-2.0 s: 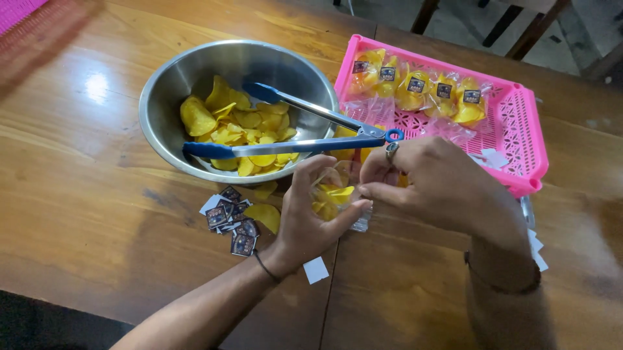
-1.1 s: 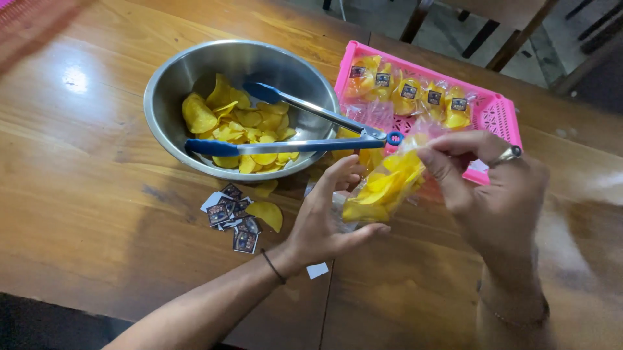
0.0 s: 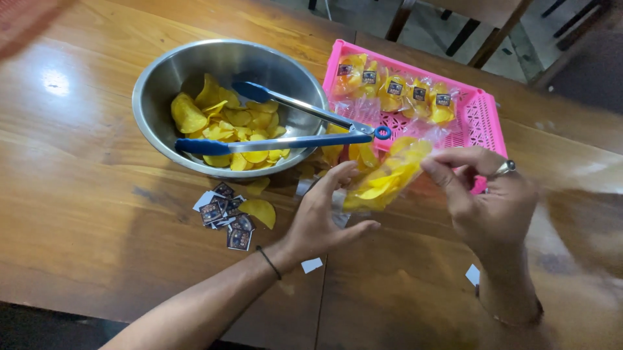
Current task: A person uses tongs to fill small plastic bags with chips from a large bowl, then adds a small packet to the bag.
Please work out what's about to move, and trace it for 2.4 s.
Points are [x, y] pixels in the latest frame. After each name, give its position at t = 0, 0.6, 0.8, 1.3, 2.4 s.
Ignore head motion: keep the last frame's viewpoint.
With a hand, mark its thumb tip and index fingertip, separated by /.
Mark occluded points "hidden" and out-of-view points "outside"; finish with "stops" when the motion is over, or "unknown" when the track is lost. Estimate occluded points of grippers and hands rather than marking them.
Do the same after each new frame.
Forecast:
clear bag filled with chips: [388, 178] [380, 190] [383, 196] [452, 167] [431, 171]
left hand: [380, 228]/[358, 165] [373, 224]/[368, 190] [371, 229]/[364, 204] [376, 222]/[377, 193] [376, 219]/[381, 208]
right hand: [430, 160]/[438, 161] [364, 225]/[386, 179] [366, 223]/[384, 203] [444, 176]/[467, 162] [436, 198]/[453, 177]

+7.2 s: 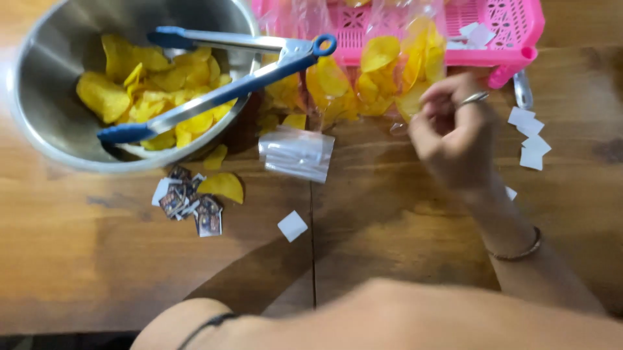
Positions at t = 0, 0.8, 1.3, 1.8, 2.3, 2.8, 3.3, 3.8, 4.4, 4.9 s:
bundle of empty plastic bags: [297, 154] [297, 154] [297, 154] [321, 134] [333, 155] [331, 158] [328, 161] [325, 160] [323, 163] [320, 165]
single empty clear plastic bag: hidden hidden hidden hidden hidden hidden hidden [349, 174] [364, 146] [377, 136]
right hand: [421, 117]/[426, 103] [387, 145]/[380, 135] [384, 148]/[377, 140] [382, 151]/[377, 140] [330, 194]/[337, 166] [339, 179]/[347, 166] [342, 180]/[347, 164] [347, 168]/[352, 165] [377, 126]/[390, 130] [410, 100]/[426, 105]

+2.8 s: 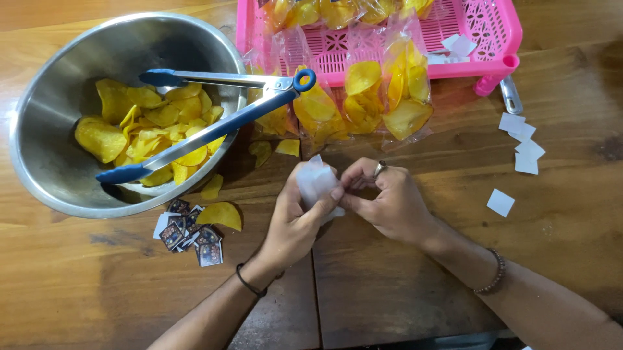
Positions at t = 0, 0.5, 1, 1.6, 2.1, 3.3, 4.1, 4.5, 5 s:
bundle of empty plastic bags: [317, 184] [314, 188] [311, 187] [309, 190] [307, 192] [306, 198] stops
single empty clear plastic bag: hidden hidden [340, 193] [352, 165] [364, 154] [355, 174] [341, 147] [332, 135] [326, 147]
left hand: [333, 187]/[328, 170] [335, 184]/[336, 184] [339, 182]/[332, 185] [338, 184]/[324, 190] [339, 186]/[323, 192] [343, 218]/[302, 134] [307, 172]/[283, 153] [296, 162]/[272, 139] [354, 240]/[339, 164]
right hand: [332, 197]/[339, 185] [335, 198]/[338, 182] [338, 187]/[343, 184] [363, 145]/[376, 148] [394, 116]/[410, 120] [383, 178]/[383, 141] [381, 135]/[383, 127] [390, 124]/[387, 124] [359, 180]/[369, 174]

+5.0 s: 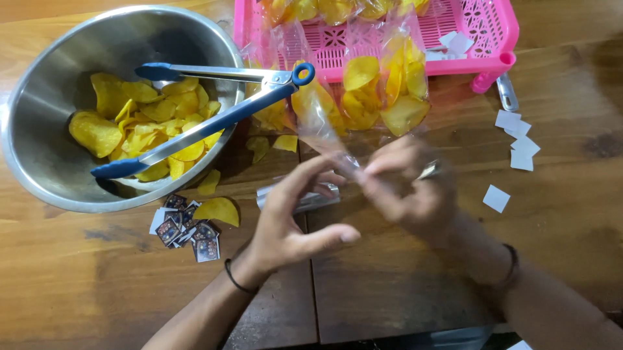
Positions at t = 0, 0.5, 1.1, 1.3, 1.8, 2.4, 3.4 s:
single empty clear plastic bag: [326, 141] [322, 164] [319, 173] [320, 179] [331, 163] [344, 149] [341, 154]
left hand: [354, 234]/[339, 158] [309, 174]/[312, 166] [333, 188]/[335, 184] [326, 188]/[300, 207] [310, 170]/[306, 164] [293, 153]/[295, 166] [292, 154]/[290, 179]
right hand: [359, 174]/[369, 168] [368, 159]/[378, 144] [355, 172]/[349, 135] [353, 176]/[346, 133] [371, 151]/[374, 146] [390, 115]/[391, 137] [394, 115]/[393, 137]

